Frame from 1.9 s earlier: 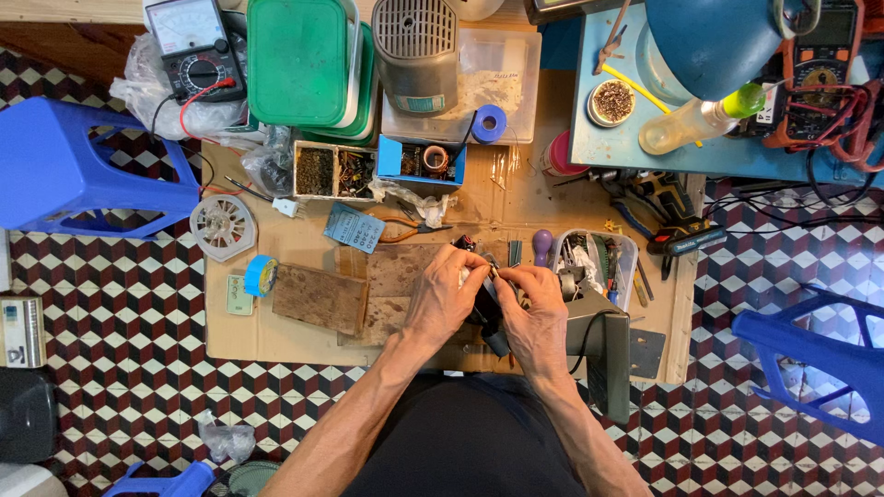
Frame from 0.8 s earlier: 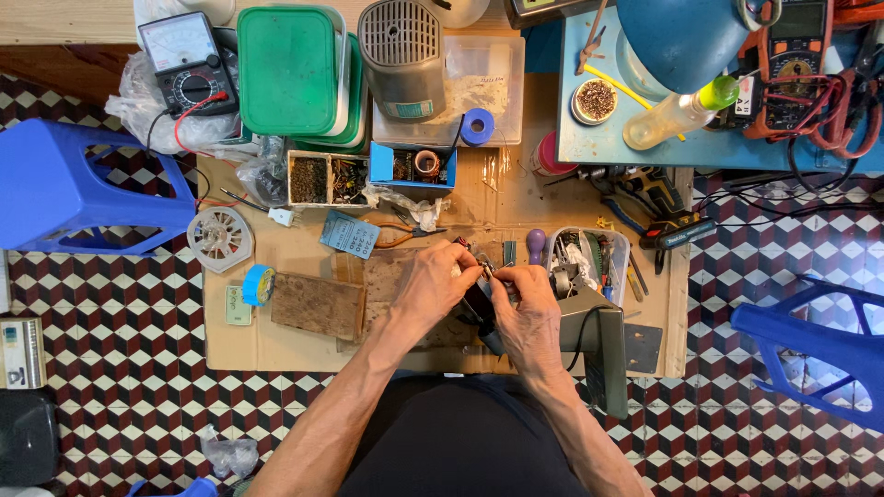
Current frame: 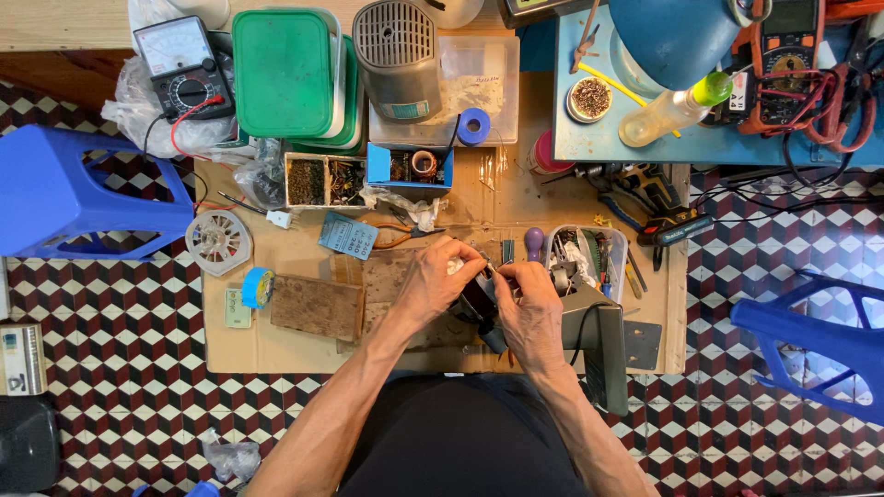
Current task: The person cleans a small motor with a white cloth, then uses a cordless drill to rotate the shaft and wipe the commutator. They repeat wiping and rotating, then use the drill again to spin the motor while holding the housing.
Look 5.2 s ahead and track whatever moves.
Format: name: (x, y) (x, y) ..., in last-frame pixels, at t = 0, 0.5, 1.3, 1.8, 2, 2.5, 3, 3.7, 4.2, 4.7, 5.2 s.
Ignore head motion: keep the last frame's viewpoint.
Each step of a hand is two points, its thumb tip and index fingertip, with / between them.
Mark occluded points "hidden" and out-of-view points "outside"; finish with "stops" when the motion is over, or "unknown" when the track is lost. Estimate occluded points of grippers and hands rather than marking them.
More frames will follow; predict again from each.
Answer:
crumpled white cloth: (454, 266) (452, 267) (445, 258) (450, 256) (452, 257) (451, 253) stops

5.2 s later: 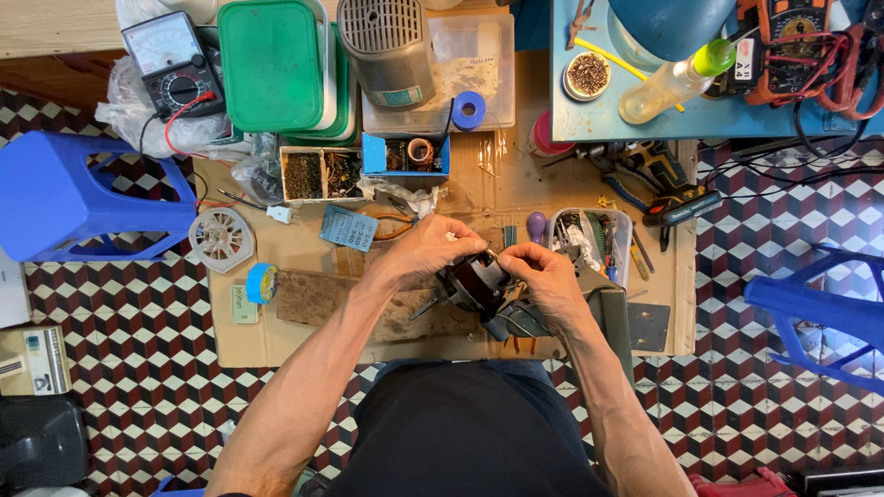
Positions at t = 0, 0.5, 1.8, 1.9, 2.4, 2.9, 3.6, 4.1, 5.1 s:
crumpled white cloth: (450, 236) (455, 235) hidden hidden (446, 259) hidden hidden hidden hidden
left hand: (481, 247)/(476, 250) (484, 245)/(478, 248) (491, 244)/(484, 243) (490, 243)/(483, 244) (471, 257)/(468, 249) (496, 273)/(466, 251) (507, 267)/(455, 242) (505, 267)/(453, 233) (488, 268)/(442, 232)
right hand: (504, 260)/(499, 258) (508, 258)/(504, 257) (509, 258)/(506, 258) (508, 260)/(507, 259) (503, 260)/(495, 239) (502, 253)/(500, 244) (500, 248)/(501, 248) (490, 249)/(491, 245) (516, 262)/(508, 230)

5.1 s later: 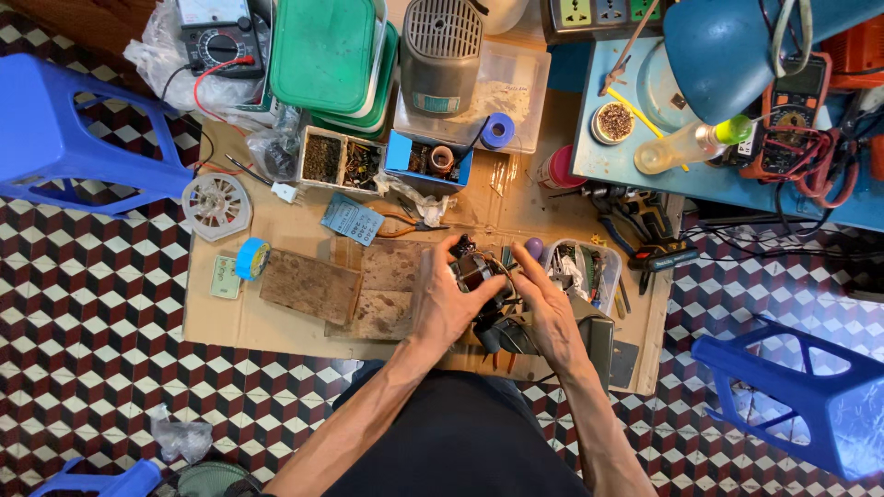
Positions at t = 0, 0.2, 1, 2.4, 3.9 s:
crumpled white cloth: hidden (429, 278) (456, 291) (512, 271) hidden
yellow and black cordless drill: (651, 224) (651, 224) (651, 224) (643, 225) (735, 340)
left hand: (492, 280)/(452, 239) (414, 253)/(437, 247) (448, 286)/(459, 280) (520, 280)/(506, 279) (488, 322)/(461, 265)
right hand: (522, 278)/(515, 248) (531, 304)/(520, 273) (459, 339)/(468, 300) (631, 224)/(656, 219) (718, 355)/(694, 314)

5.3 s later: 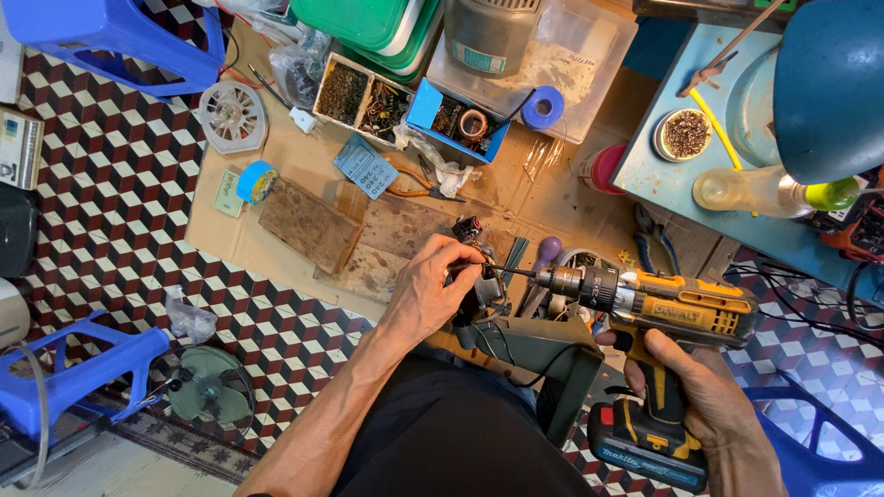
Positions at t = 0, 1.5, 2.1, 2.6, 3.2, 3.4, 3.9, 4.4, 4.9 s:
yellow and black cordless drill: (666, 331) (670, 285) (671, 281) (669, 276) (666, 275) (667, 275) (668, 274) (678, 311) (690, 402)
left hand: (477, 270)/(475, 261) (470, 319)/(476, 256) (470, 319)/(462, 244) (474, 315)/(466, 242) (469, 318)/(454, 244) (471, 317)/(454, 242) (471, 319)/(457, 243) (465, 304)/(440, 240) (414, 188)/(413, 183)
right hand: (650, 334)/(631, 320) (657, 286)/(632, 286) (655, 285)/(633, 292) (653, 283)/(633, 296) (654, 281)/(635, 283) (654, 281)/(636, 283) (655, 280)/(634, 290) (657, 314)/(632, 309) (662, 409)/(660, 372)

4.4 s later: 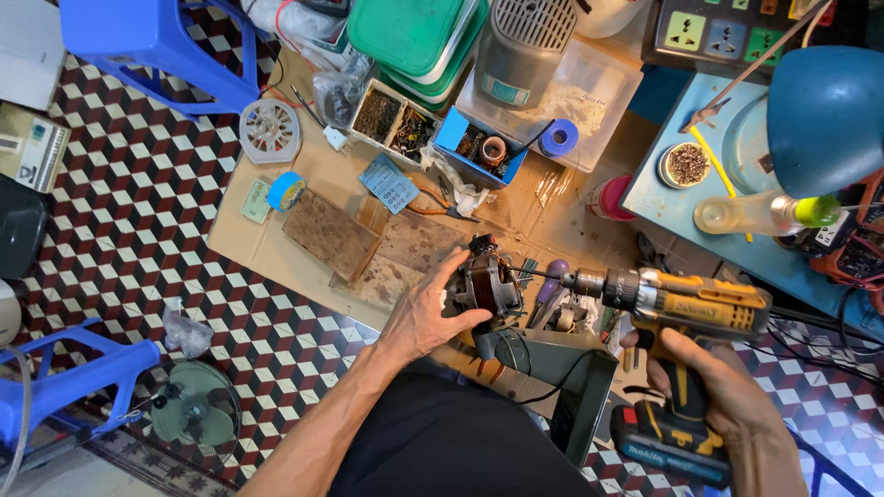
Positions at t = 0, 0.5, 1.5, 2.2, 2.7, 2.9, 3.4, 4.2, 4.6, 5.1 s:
crumpled white cloth: (443, 298) hidden hidden (520, 359) (529, 419) (529, 402) (551, 402) (540, 365) (538, 356) (536, 350)
yellow and black cordless drill: (681, 329) (693, 420) outside outside outside outside outside (743, 360) (724, 345) (713, 335)
long thin metal screw: hidden (440, 211) hidden (569, 342) (572, 398) (568, 375) (574, 347) (513, 312) (505, 303) (498, 300)
left hand: (481, 312)/(460, 251) (432, 207)/(431, 202) (442, 183)/(424, 198) (568, 337)/(577, 335) (570, 398)/(580, 390) (568, 377)/(580, 373) (575, 363)/(580, 361) (528, 324)/(534, 314) (526, 317)/(531, 308) (525, 312)/(529, 304)
right hand: (661, 330)/(637, 328) (666, 426)/(663, 392) outside outside outside outside outside (716, 365)/(694, 345) (705, 353)/(685, 337) (693, 341)/(674, 344)

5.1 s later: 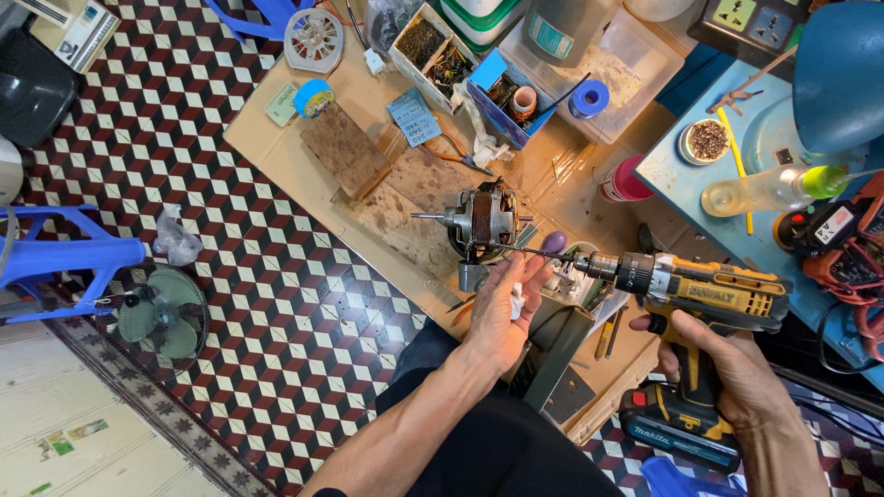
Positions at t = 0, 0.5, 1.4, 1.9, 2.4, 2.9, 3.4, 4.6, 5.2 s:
crumpled white cloth: (517, 301) (515, 299) (473, 325) (488, 310) (505, 289) (504, 288) (503, 291) (452, 286) (449, 281)
yellow and black cordless drill: (693, 315) (696, 307) (694, 353) (676, 353) (669, 343) (671, 330) (683, 309) (668, 283) (669, 278)
left hand: (515, 260)/(521, 257) (514, 258)/(519, 256) (478, 288)/(489, 284) (498, 278)/(505, 274) (509, 252)/(511, 253) (504, 250)/(511, 253) (504, 253)/(512, 256) (469, 260)/(464, 245) (471, 259)/(466, 243)
right hand: (673, 315)/(652, 321) (675, 307)/(655, 308) (682, 352)/(658, 341) (662, 345)/(643, 331) (652, 336)/(633, 324) (659, 324)/(635, 315) (662, 306)/(643, 305) (653, 285)/(637, 277) (652, 283)/(634, 278)

